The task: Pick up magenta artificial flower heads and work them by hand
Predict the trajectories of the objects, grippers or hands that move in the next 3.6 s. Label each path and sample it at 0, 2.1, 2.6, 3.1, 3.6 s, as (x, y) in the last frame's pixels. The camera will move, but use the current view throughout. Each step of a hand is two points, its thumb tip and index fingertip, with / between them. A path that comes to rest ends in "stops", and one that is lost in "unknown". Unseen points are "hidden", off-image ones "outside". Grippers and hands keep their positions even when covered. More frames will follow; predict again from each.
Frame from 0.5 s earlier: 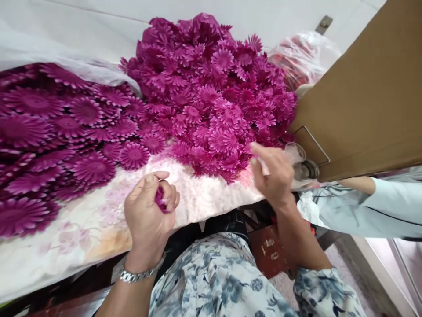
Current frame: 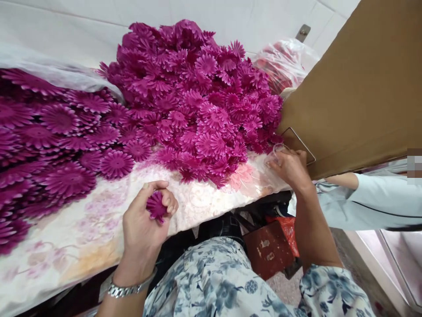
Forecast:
stack of magenta flower heads: (156, 206) hidden hidden hidden (84, 237)
left hand: (155, 183)/(166, 186) (100, 200)/(136, 179) (105, 208)/(137, 191) (102, 208)/(126, 203) (57, 219)/(82, 202)
right hand: (270, 161)/(273, 165) (116, 222)/(109, 191) (92, 219)/(79, 185) (51, 251)/(41, 186) (104, 247)/(74, 251)

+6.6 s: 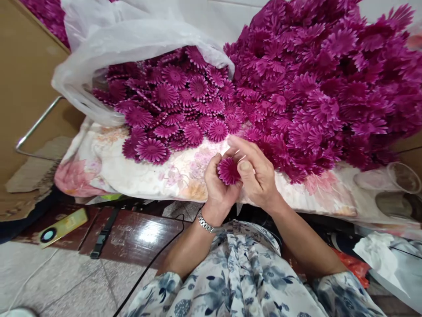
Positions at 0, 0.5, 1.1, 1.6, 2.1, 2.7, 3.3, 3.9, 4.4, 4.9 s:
stack of magenta flower heads: (229, 170) (235, 178) (239, 175) (238, 176) (240, 179) (238, 175) (247, 167) (244, 172) stops
left hand: (220, 153)/(232, 154) (231, 164)/(242, 159) (236, 166)/(241, 162) (239, 173)/(241, 162) (240, 175)/(241, 162) (242, 174)/(241, 160) (248, 167)/(248, 154) (245, 169)/(243, 157) (247, 169)/(246, 157) (245, 167)/(246, 155)
right hand: (243, 166)/(231, 141) (243, 173)/(243, 162) (246, 172)/(244, 172) (241, 179)/(244, 175) (250, 172)/(248, 175) (239, 177)/(243, 178) (250, 174)/(252, 169) (289, 125)/(297, 112) (266, 146)/(264, 151) (243, 169)/(246, 174)

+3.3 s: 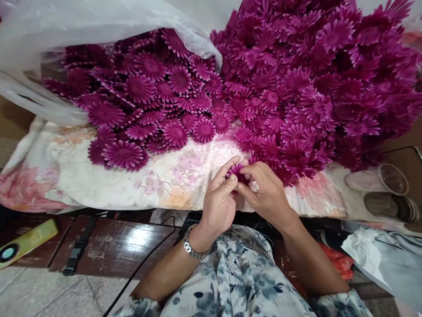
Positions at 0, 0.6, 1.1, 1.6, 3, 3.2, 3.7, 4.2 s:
left hand: (238, 174)/(238, 158) (234, 176)/(232, 161) (236, 176)/(235, 162) (234, 173)/(236, 159) (229, 173)/(231, 160) (233, 174)/(232, 160) (231, 174)/(232, 160) (230, 174)/(227, 160)
right hand: (240, 181)/(242, 176) (283, 126)/(292, 111) (258, 149)/(256, 154) (232, 175)/(235, 181) (229, 176)/(235, 182) (243, 147)/(244, 156) (229, 175)/(234, 180) (234, 168)/(234, 175)

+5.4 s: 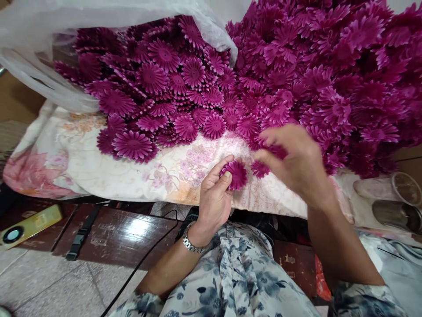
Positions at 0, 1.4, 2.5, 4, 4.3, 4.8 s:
left hand: (236, 170)/(233, 158) (227, 168)/(225, 157) (227, 167)/(228, 159) (237, 171)/(236, 160) (237, 168)/(237, 158) (245, 174)/(242, 160)
right hand: (255, 148)/(258, 139) (268, 149)/(265, 154) (281, 135)/(277, 141) (274, 135)/(272, 138) (272, 144)/(273, 140) (246, 172)/(244, 176)

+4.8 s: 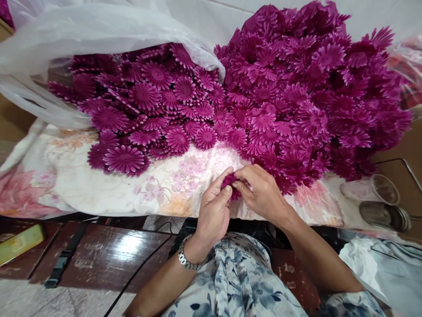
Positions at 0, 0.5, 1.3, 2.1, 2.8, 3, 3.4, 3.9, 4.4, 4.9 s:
stack of magenta flower heads: (231, 186) (231, 185) (230, 187) (228, 202) (228, 204) (230, 200) (230, 202) (229, 201) (232, 205) (237, 203)
small bunch of magenta flower layers: hidden hidden hidden (244, 186) (247, 182) (271, 171) (257, 182) (256, 181) (265, 181) (278, 176)
left hand: (235, 184)/(233, 170) (229, 180)/(229, 168) (234, 181)/(231, 173) (238, 191)/(235, 193) (236, 191)/(234, 196) (235, 190)/(231, 192) (239, 191)/(235, 193) (235, 192)/(230, 192) (240, 191)/(236, 188) (244, 189)/(243, 183)
right hand: (237, 182)/(235, 186) (253, 159)/(256, 156) (236, 181)/(233, 184) (240, 195)/(236, 172) (249, 181)/(259, 196) (269, 169)/(267, 169) (257, 181)/(257, 182) (259, 194)/(247, 175) (252, 183)/(249, 178) (275, 178)/(264, 166)

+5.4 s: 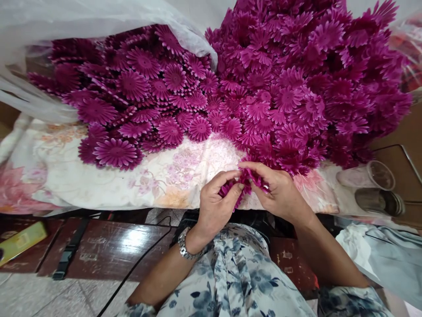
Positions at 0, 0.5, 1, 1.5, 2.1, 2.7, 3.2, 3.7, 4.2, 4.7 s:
stack of magenta flower heads: (231, 193) (224, 192) (227, 194) (232, 197) (231, 199) (232, 196) (237, 197) (242, 180) (234, 189) (237, 183)
small bunch of magenta flower layers: (256, 179) (258, 173) (297, 145) hidden hidden hidden hidden hidden hidden hidden
magenta flower head: hidden hidden hidden hidden (281, 123) (274, 138) (251, 178) hidden hidden hidden
left hand: (242, 183)/(244, 177) (227, 178)/(227, 183) (235, 175)/(233, 175) (239, 177)/(236, 181) (238, 178)/(235, 183) (239, 176)/(236, 177) (242, 182)/(243, 189) (249, 172)/(251, 175) (237, 167)/(235, 170) (247, 183)/(243, 174)
right hand: (255, 184)/(238, 167) (262, 178)/(249, 164) (291, 143)/(281, 139) (287, 119)/(288, 111) (286, 112)/(282, 116) (281, 129)/(293, 147) (251, 178)/(261, 188) (272, 165)/(268, 145) (296, 119)/(296, 105) (245, 177)/(245, 172)

